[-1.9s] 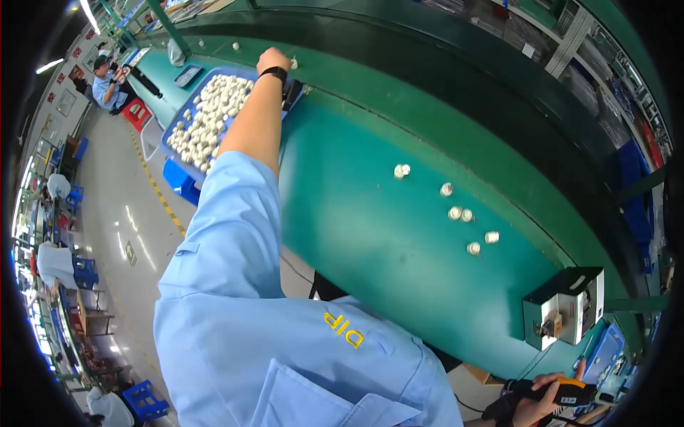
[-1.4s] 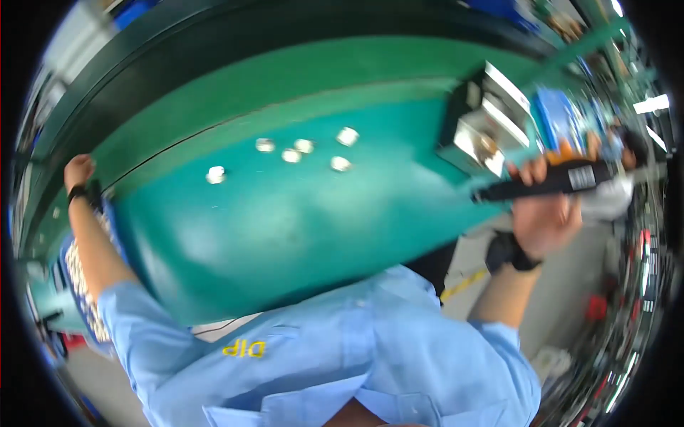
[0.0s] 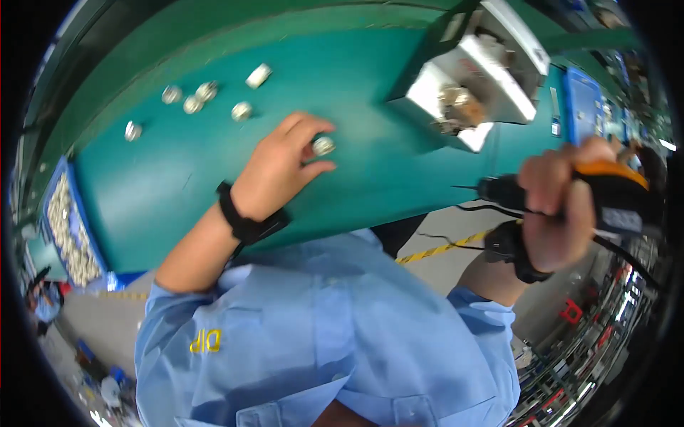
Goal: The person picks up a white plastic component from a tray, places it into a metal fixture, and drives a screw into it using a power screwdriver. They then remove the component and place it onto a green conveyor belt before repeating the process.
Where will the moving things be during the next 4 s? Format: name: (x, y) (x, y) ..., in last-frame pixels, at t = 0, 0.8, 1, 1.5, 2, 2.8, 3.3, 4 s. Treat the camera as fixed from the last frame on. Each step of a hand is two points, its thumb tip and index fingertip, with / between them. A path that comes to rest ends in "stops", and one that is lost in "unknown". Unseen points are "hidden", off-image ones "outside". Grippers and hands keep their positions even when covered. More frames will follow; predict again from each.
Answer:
black and orange power screwdriver: (572, 196) (580, 176) (577, 169) (555, 80) (400, 156) (340, 171) (575, 183) (553, 91)
white plastic component: (323, 145) (325, 150) (325, 151) (323, 150) (336, 146) (345, 145) (327, 147) (324, 148)
left hand: (327, 163)/(328, 139) (325, 158)/(332, 141) (326, 159)/(331, 142) (325, 159)/(330, 141) (336, 155)/(337, 140) (341, 154)/(342, 143) (327, 155)/(334, 140) (325, 155)/(331, 140)
right hand: (577, 191)/(575, 132) (631, 211)/(621, 145) (622, 195)/(605, 137) (588, 50)/(557, 25) (479, 140)/(396, 72) (365, 192)/(350, 102) (623, 199)/(622, 148) (585, 52)/(560, 31)

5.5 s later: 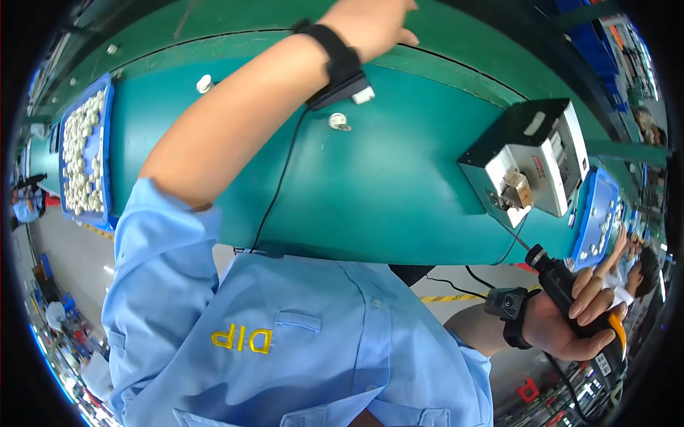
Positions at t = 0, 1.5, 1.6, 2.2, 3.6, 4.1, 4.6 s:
black and orange power screwdriver: (577, 304) (537, 245) (531, 245) (488, 236) (584, 267) (594, 195) (520, 233)
white plastic component: (363, 95) (402, 187) stops
left hand: (396, 39)/(387, 16) (396, 194)/(402, 179) (397, 194)/(404, 180) (397, 192)/(404, 183) (396, 202)/(410, 177) (390, 193)/(397, 180) (397, 195)/(403, 180)
right hand: (607, 345)/(621, 302) (600, 249)/(588, 206) (589, 267)/(577, 218) (534, 272)/(518, 209) (611, 286)/(616, 250) (629, 193)/(615, 167) (564, 240)/(549, 195)

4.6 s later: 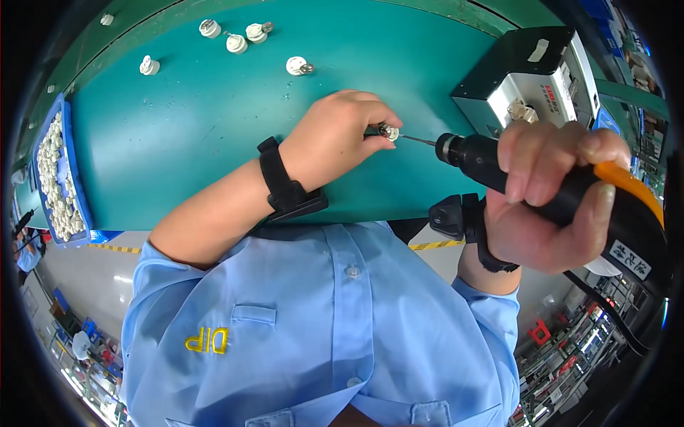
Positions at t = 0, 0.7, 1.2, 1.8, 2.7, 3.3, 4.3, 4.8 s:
black and orange power screwdriver: (556, 192) (537, 169) (602, 260) (611, 227) (613, 207) (612, 215) (623, 160) (560, 197)
white plastic component: (297, 66) (297, 66) (297, 66) (360, 124) (379, 130) (378, 133) (378, 129) (392, 130)
left hand: (388, 144)/(393, 126) (389, 136)/(390, 124) outside (352, 129)/(369, 112) (374, 141)/(387, 125) (368, 142)/(387, 129) (374, 142)/(385, 127) (386, 139)/(393, 125)
right hand: (608, 205)/(593, 144) (561, 160)/(538, 92) (631, 276)/(642, 247) (634, 242)/(646, 213) (640, 207)/(640, 171) (642, 227)/(647, 188) (651, 147)/(640, 116) (620, 213)/(609, 155)

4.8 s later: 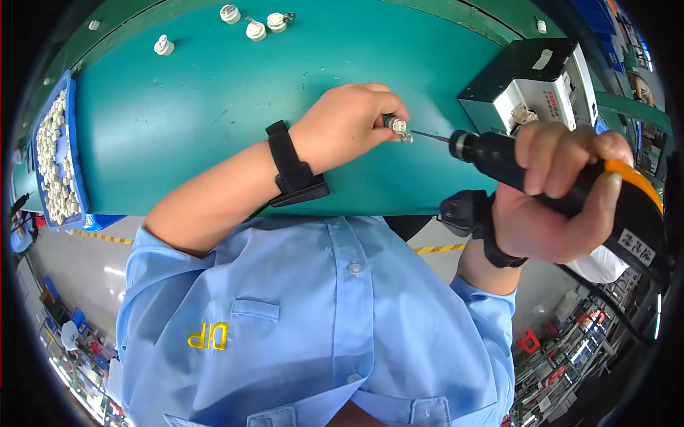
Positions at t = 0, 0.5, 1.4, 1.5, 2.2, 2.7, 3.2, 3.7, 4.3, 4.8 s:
black and orange power screwdriver: (561, 184) (527, 168) (610, 220) (605, 211) (601, 149) (545, 162) (531, 162) (587, 210) (610, 251) (609, 220)
white plastic component: (399, 127) (402, 130) (388, 124) (387, 125) (390, 125) (399, 129) (400, 132) (419, 97) hidden hidden
white plastic component: (93, 25) (93, 25) (93, 25) (93, 25) (93, 25) (93, 25) (93, 25) (93, 25) (314, 75) (405, 128)
left hand: (391, 136)/(399, 122) (391, 137)/(400, 126) (377, 132)/(396, 118) (376, 133)/(395, 119) (384, 133)/(397, 121) (390, 136)/(402, 123) (391, 140)/(401, 128) (406, 109)/(417, 98) outside (387, 134)/(403, 125)
right hand: (615, 198)/(604, 145) (547, 150)/(527, 108) (635, 236)/(640, 202) (632, 230)/(636, 196) (640, 133)/(625, 116) (580, 151)/(559, 102) (553, 158)/(537, 119) (630, 266)/(638, 199) (639, 276)/(644, 220) (633, 240)/(636, 198)

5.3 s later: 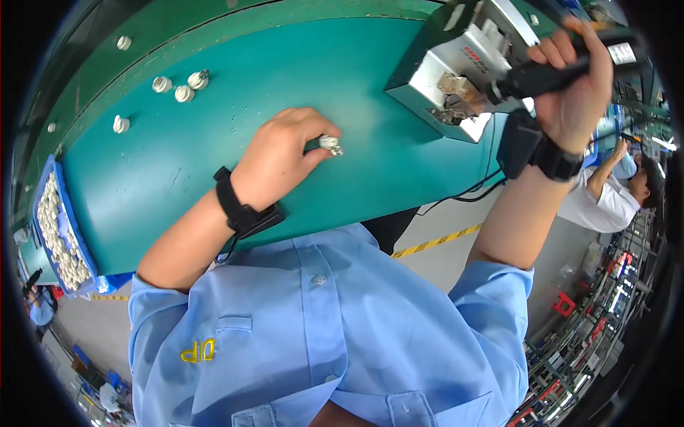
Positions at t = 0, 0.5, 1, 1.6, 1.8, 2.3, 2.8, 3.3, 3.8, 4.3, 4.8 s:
black and orange power screwdriver: (561, 66) (449, 153) (396, 153) (596, 181) (580, 159) (577, 116) (549, 69) (458, 149) (429, 119) (580, 215) (595, 190)
white plastic component: (124, 43) (124, 43) (124, 43) (124, 43) (124, 43) (124, 43) (124, 43) (124, 43) (124, 43) (124, 43) (280, 7)
left hand: (330, 151)/(334, 133) (340, 150)/(344, 138) (341, 152)/(347, 138) (336, 154)/(339, 141) (331, 155)/(337, 140) (332, 155)/(339, 137) (335, 149)/(339, 135) (343, 151)/(345, 138) (341, 146)/(344, 136) outside (275, 20)/(285, 2)
right hand: (600, 39)/(578, 32) (511, 138)/(442, 83) (415, 145)/(389, 109) (650, 209)/(644, 148) (630, 174)/(611, 122) (609, 151)/(589, 98) (578, 21)/(554, 12) (505, 127)/(449, 71) (404, 98)/(413, 68) (628, 254)/(626, 198) (644, 225)/(641, 167)

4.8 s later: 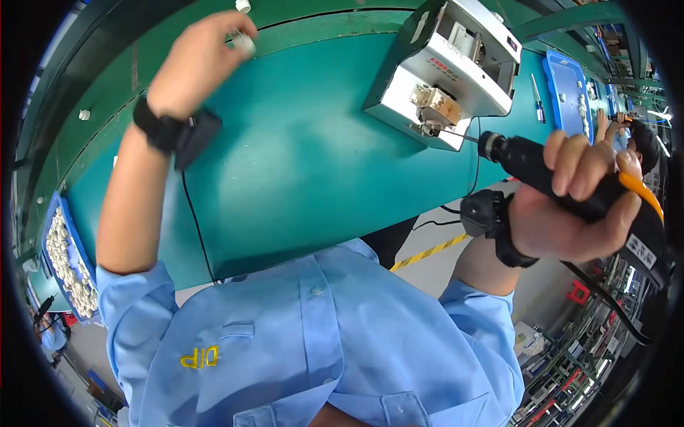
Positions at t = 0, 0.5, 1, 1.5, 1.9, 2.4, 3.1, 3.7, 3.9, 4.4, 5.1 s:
black and orange power screwdriver: (577, 187) (552, 169) (473, 122) (355, 184) (315, 203) (572, 198) (531, 65) (390, 183) (374, 183) (356, 180) (574, 216)
white plastic component: (243, 45) (291, 158) (295, 177) (292, 182) (298, 180) (306, 176) (311, 174) (316, 171) (319, 171) (325, 165) outside
left hand: (244, 56)/(250, 36) (301, 171)/(304, 152) (318, 181)/(313, 162) (323, 182)/(318, 168) (326, 181)/(321, 168) (317, 182)/(314, 169) (315, 181)/(311, 169) (324, 179)/(321, 164) (325, 180)/(322, 165) (326, 178)/(323, 165) (157, 41)/(143, 27)
right hand: (637, 216)/(628, 154) (590, 168)/(558, 133) (562, 81)/(505, 42) (391, 159)/(327, 115) (304, 186)/(293, 135) (643, 229)/(633, 159) (570, 57)/(535, 31) (467, 173)/(386, 128) (423, 172)/(355, 127) (358, 183)/(342, 135) (632, 253)/(635, 190)

